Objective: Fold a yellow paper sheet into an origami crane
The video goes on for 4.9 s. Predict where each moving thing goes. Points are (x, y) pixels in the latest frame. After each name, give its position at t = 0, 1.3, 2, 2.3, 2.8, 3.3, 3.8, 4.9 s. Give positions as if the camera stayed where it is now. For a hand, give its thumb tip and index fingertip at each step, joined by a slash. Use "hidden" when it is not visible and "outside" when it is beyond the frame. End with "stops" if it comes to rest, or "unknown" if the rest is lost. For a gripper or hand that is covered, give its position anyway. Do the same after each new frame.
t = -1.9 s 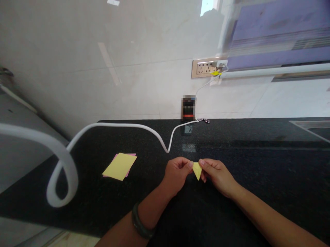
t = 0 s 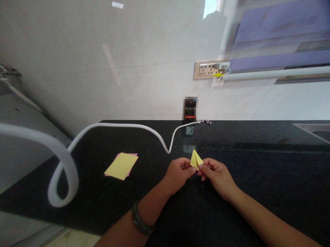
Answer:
left hand: (198, 168)/(197, 167) (197, 166)/(195, 159) (189, 158)/(191, 160) (192, 161)/(194, 160) (191, 160)/(192, 162) (190, 160)/(193, 160) (192, 161)/(196, 160) (200, 169)/(200, 169)
right hand: (200, 165)/(198, 169) (199, 165)/(198, 170) (200, 165)/(199, 171) (203, 161)/(202, 166) (204, 163)/(203, 150) (204, 163)/(198, 153) (204, 162)/(201, 158) (204, 161)/(203, 166)

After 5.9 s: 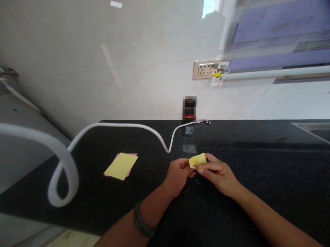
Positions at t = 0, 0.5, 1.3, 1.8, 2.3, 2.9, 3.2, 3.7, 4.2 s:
folded yellow origami paper: (197, 161) (199, 160) (199, 162) (199, 165) (201, 169) (203, 171) (202, 172) (198, 174) (195, 177)
left hand: (197, 164)/(199, 163) (197, 164)/(200, 164) (190, 158)/(198, 163) (194, 163)/(196, 166) (198, 166)/(199, 169) (200, 169)/(201, 172) (199, 169)/(199, 173) (197, 168)/(196, 171) (194, 172)/(195, 172)
right hand: (200, 172)/(193, 166) (200, 170)/(192, 164) (205, 167)/(193, 164) (201, 170)/(194, 173) (203, 163)/(200, 161) (206, 160)/(202, 160) (206, 161)/(201, 160) (203, 164)/(202, 167) (200, 171)/(197, 175)

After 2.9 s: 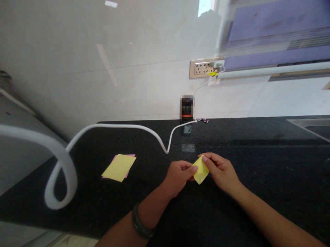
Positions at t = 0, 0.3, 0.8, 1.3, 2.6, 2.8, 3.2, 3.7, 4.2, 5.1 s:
folded yellow origami paper: (201, 169) (200, 170) (196, 173) (193, 176) (189, 165) (192, 167) (193, 170) (194, 175) stops
left hand: (198, 167)/(199, 171) (197, 168)/(197, 172) (195, 167)/(194, 170) (193, 171)/(194, 171) (190, 163)/(191, 160) (186, 169)/(192, 161) (189, 169)/(194, 164) (190, 169)/(196, 166) (189, 170)/(197, 165) (190, 172)/(196, 167)
right hand: (204, 159)/(200, 159) (204, 159)/(199, 159) (201, 162)/(200, 165) (198, 170)/(195, 174) (196, 167)/(199, 163) (194, 172)/(199, 164) (199, 172)/(197, 173) (200, 176)/(200, 179) (200, 176)/(199, 179) (198, 180)/(199, 185)

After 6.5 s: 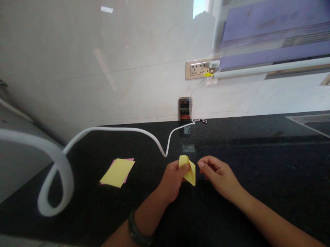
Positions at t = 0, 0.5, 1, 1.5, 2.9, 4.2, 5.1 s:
folded yellow origami paper: (188, 170) (190, 174) (190, 171) (190, 175) (188, 171) (194, 168) (195, 173)
left hand: (190, 164)/(194, 166) (194, 170)/(190, 170) (188, 161)/(195, 169) (191, 164)/(197, 166) (193, 169)/(191, 157) (191, 167)/(195, 160) (193, 167)/(195, 167)
right hand: (201, 164)/(199, 168) (197, 168)/(196, 174) (197, 166)/(197, 174) (195, 168)/(197, 174) (195, 171)/(196, 162) (200, 164)/(199, 168) (201, 167)/(200, 167)

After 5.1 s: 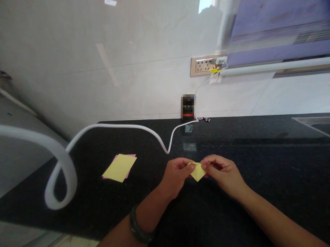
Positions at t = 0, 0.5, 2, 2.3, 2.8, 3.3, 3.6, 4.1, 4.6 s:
folded yellow origami paper: (197, 171) (198, 171) (199, 174) (200, 175) (200, 176) (201, 177) (200, 177) (200, 178) (200, 174)
left hand: (195, 165)/(197, 165) (197, 166)/(198, 168) (197, 170)/(200, 173) (198, 170)/(200, 174) (198, 171)/(200, 175) (198, 173)/(201, 172) (196, 171)/(199, 174) (195, 173)/(198, 176) (201, 175)/(200, 169)
right hand: (203, 166)/(202, 165) (205, 168)/(201, 169) (204, 172)/(201, 174) (204, 170)/(201, 175) (203, 170)/(202, 175) (204, 169)/(203, 175) (202, 171)/(201, 177) (206, 174)/(204, 181) (204, 170)/(202, 175)

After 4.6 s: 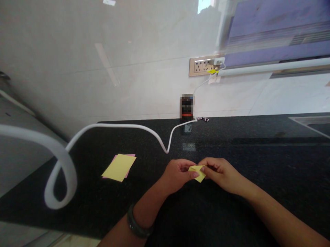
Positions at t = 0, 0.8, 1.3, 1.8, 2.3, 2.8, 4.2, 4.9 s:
folded yellow origami paper: (198, 173) (194, 167) (193, 167) (193, 167) (195, 168) (198, 168) (193, 168) (195, 169)
left hand: (199, 174)/(199, 168) (190, 160)/(190, 164) (189, 159)/(190, 165) (189, 159)/(190, 164) (190, 160)/(191, 165) (203, 174)/(203, 167) (191, 159)/(198, 167) (192, 162)/(196, 169)
right hand: (202, 169)/(201, 174) (204, 162)/(196, 162) (201, 167)/(195, 161) (203, 165)/(195, 160) (202, 168)/(195, 159) (201, 164)/(199, 167) (198, 162)/(197, 165) (198, 164)/(197, 169)

